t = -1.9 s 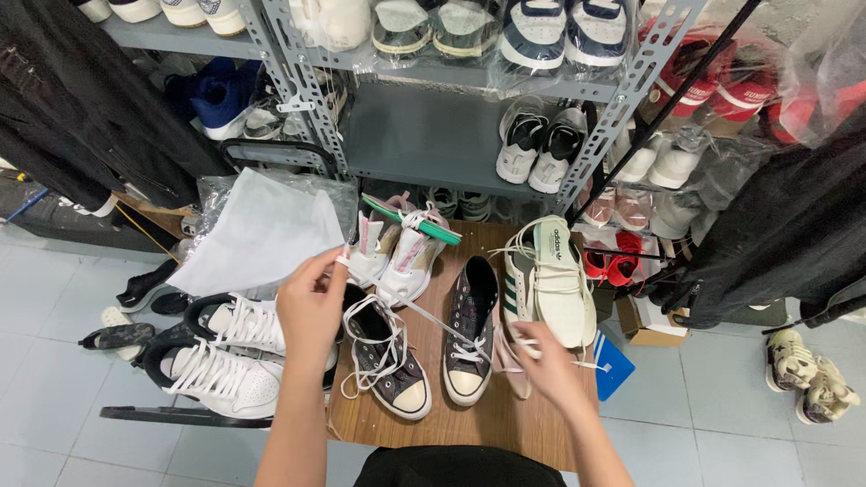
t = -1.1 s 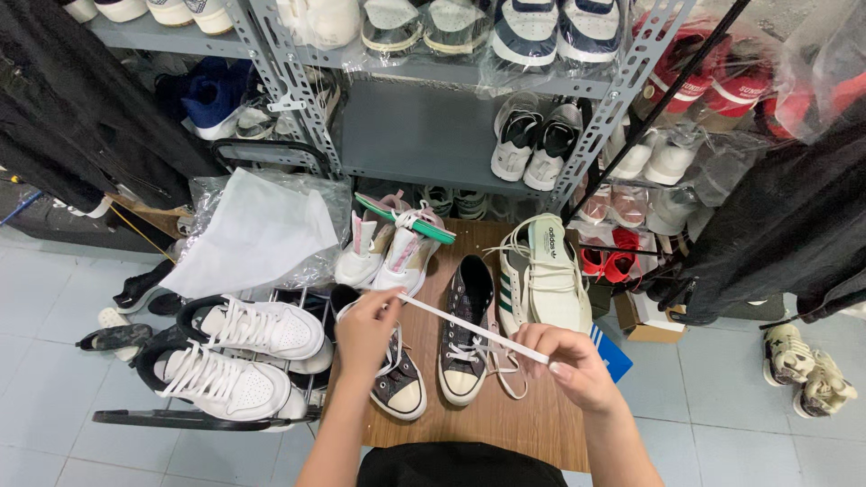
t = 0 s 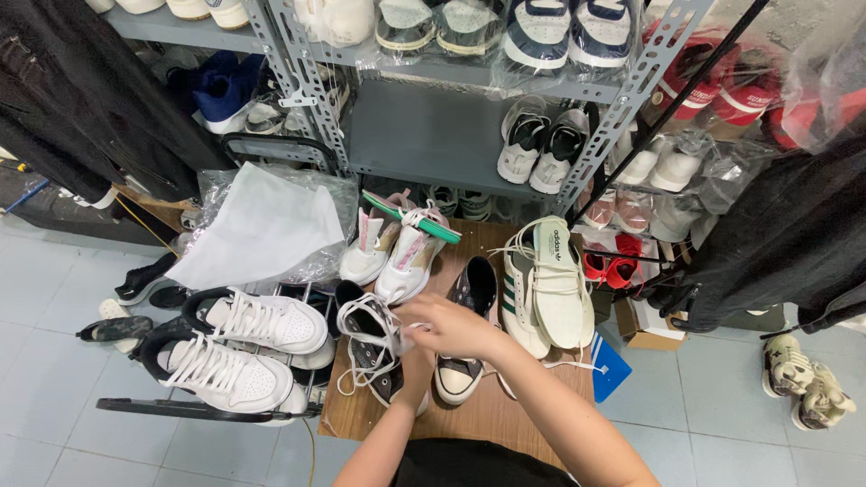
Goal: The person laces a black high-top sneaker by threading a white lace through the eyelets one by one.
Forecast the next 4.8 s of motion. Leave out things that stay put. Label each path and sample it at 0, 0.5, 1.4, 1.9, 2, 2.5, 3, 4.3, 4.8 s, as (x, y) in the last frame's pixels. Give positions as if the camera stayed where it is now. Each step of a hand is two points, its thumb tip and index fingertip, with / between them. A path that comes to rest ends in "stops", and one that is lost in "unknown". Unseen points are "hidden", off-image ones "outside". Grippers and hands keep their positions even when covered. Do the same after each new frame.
white shoelace: (403, 333) (443, 349) (445, 342) (445, 341) (447, 339) (500, 329) (488, 351) (500, 357) (497, 356)
left hand: (433, 333)/(436, 328) (448, 334)/(449, 330) (446, 330)/(447, 329) (453, 332)/(451, 330) (460, 334)/(449, 330) (461, 335)/(443, 324) (437, 325)/(427, 309) (456, 321)/(451, 302) (476, 287)/(474, 283)
right hand: (407, 333)/(397, 312) (468, 355)/(467, 348) (470, 344)/(461, 332) (466, 340)/(466, 334) (465, 340)/(467, 335) (733, 318)/(728, 322) (585, 327)/(592, 311) (535, 366)/(530, 372) (477, 392)/(496, 382)

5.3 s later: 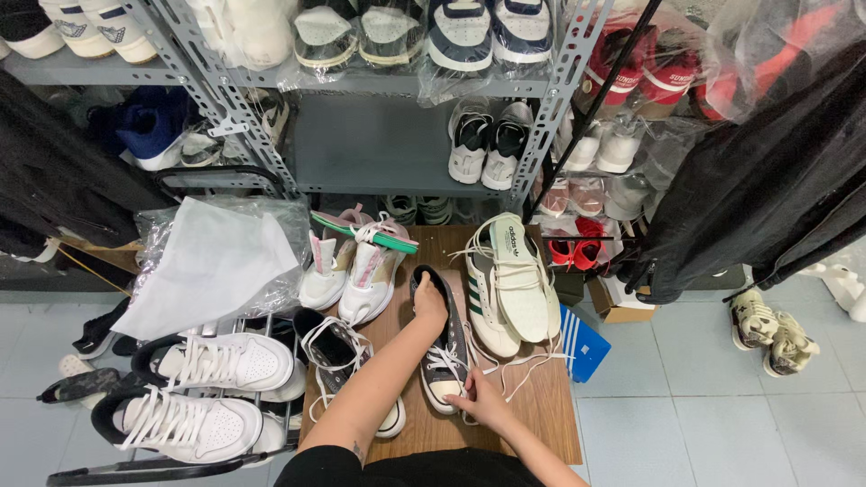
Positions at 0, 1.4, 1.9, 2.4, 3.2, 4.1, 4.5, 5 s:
white shoelace: (467, 361) (467, 361) (467, 361) (467, 361) (467, 361) (420, 336) (411, 339) (472, 338)
left hand: (440, 303)/(428, 296) (431, 307)/(428, 299) (403, 303)/(411, 301) (427, 304)/(417, 297) (433, 284)/(423, 281) (358, 307)/(369, 306) (163, 281)/(183, 279) (439, 350)/(440, 320)
right hand: (446, 398)/(469, 388) (452, 396)/(473, 391) (450, 394)/(469, 395) (448, 394)/(469, 392) (440, 400)/(463, 399) (445, 410)/(454, 409) (494, 357)/(496, 357) (557, 325)/(559, 320)

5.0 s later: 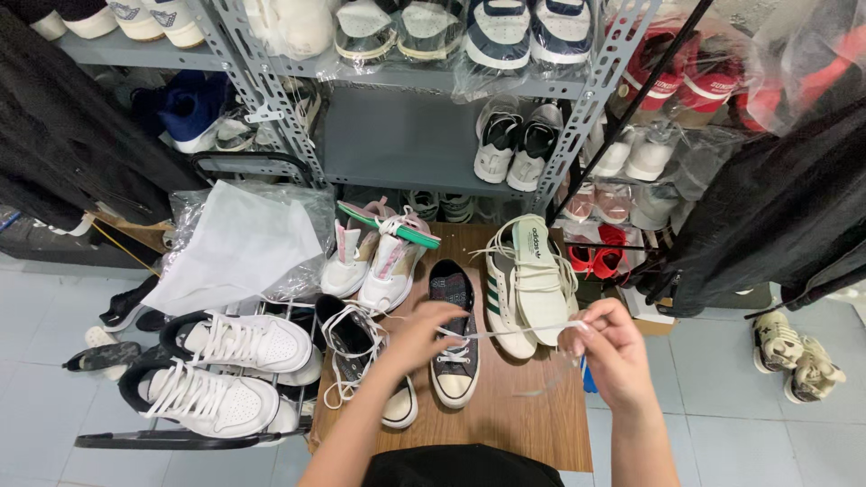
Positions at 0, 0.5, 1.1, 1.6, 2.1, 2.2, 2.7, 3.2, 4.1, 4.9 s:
white shoelace: (494, 334) (524, 336) (468, 357) (458, 354) (457, 351) (455, 351) (425, 357) (423, 355) (453, 349) (460, 344)
left hand: (459, 344)/(462, 315) (478, 355)/(482, 353) (472, 365)/(483, 370) (418, 351)/(429, 364) (385, 342)/(385, 360) (377, 346)/(381, 363) (330, 369)/(336, 387) (328, 394)/(327, 403) (453, 339)/(458, 333) (457, 337)/(458, 337)
right hand: (583, 327)/(586, 322) (694, 318)/(688, 309) (485, 381)/(484, 352) (504, 373)/(503, 372) (529, 360)/(543, 363) (525, 352)/(535, 355) (494, 337)/(490, 336) (494, 333)/(495, 328) (477, 333)/(481, 322) (477, 328)/(478, 323)

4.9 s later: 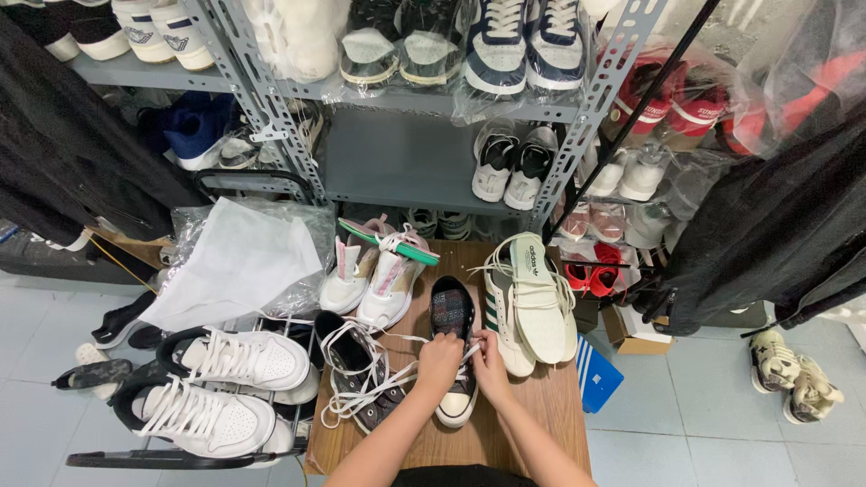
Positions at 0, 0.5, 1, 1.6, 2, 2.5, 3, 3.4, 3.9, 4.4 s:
white shoelace: (457, 360) (448, 355) (415, 340) (430, 349) (429, 342) (462, 360) (469, 353) (437, 352) (411, 350) (403, 350)
left hand: (454, 352)/(455, 353) (431, 339)/(432, 335) (178, 330)/(175, 336) (400, 350)/(392, 333) (390, 334)/(386, 335) (438, 378)/(440, 380) (417, 346)/(409, 347) (361, 329)/(366, 325) (285, 329)/(296, 317) (288, 325)/(299, 316)
right hand: (474, 344)/(475, 339) (468, 355)/(466, 340) (469, 353)/(472, 339) (470, 358)/(466, 341) (467, 362)/(467, 340) (512, 319)/(502, 326) (588, 362)/(586, 352) (467, 335)/(467, 314) (437, 316)/(442, 302) (440, 314)/(439, 296)

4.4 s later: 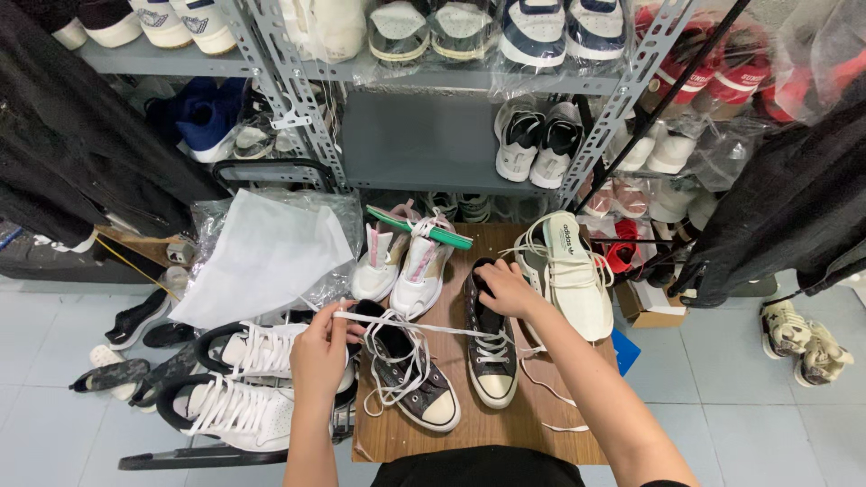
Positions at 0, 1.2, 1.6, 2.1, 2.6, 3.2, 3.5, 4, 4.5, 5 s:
white shoelace: (460, 333) (468, 337) (509, 342) (444, 382) (465, 356) (462, 357) (464, 357) (464, 356) (473, 351) (521, 320)
left hand: (343, 313)/(351, 303) (333, 283)/(335, 262) (434, 308)/(441, 293) (485, 346)/(482, 320) (463, 328)/(463, 317) (463, 325)/(461, 319) (465, 327)/(462, 320) (466, 325)/(465, 320) (478, 330)/(464, 321) (470, 324)/(458, 314)
right hand: (481, 295)/(478, 277) (491, 361)/(494, 355) (604, 384)/(584, 391) (456, 399)/(445, 386) (496, 350)/(493, 337) (488, 338)/(496, 336) (490, 331)/(492, 327) (484, 329)/(481, 324) (492, 328)/(495, 327) (759, 306)/(754, 299)

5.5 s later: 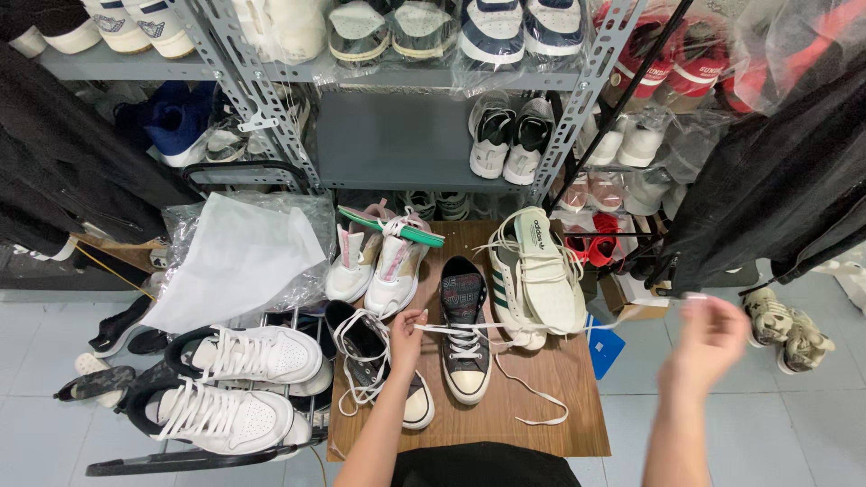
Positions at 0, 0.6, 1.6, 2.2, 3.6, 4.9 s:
white shoelace: (487, 329) (455, 334) (478, 333) (474, 328) (493, 351) (487, 355)
left hand: (426, 311)/(422, 309) (424, 315)/(422, 312) (446, 335)/(440, 326) (442, 329)/(439, 318) (463, 292)/(463, 277) (464, 283)/(465, 280)
right hand: (694, 301)/(709, 303) (466, 328)/(469, 321) (512, 336)/(514, 335) (501, 327)/(505, 325) (511, 397)/(504, 379) (495, 396)/(497, 381)

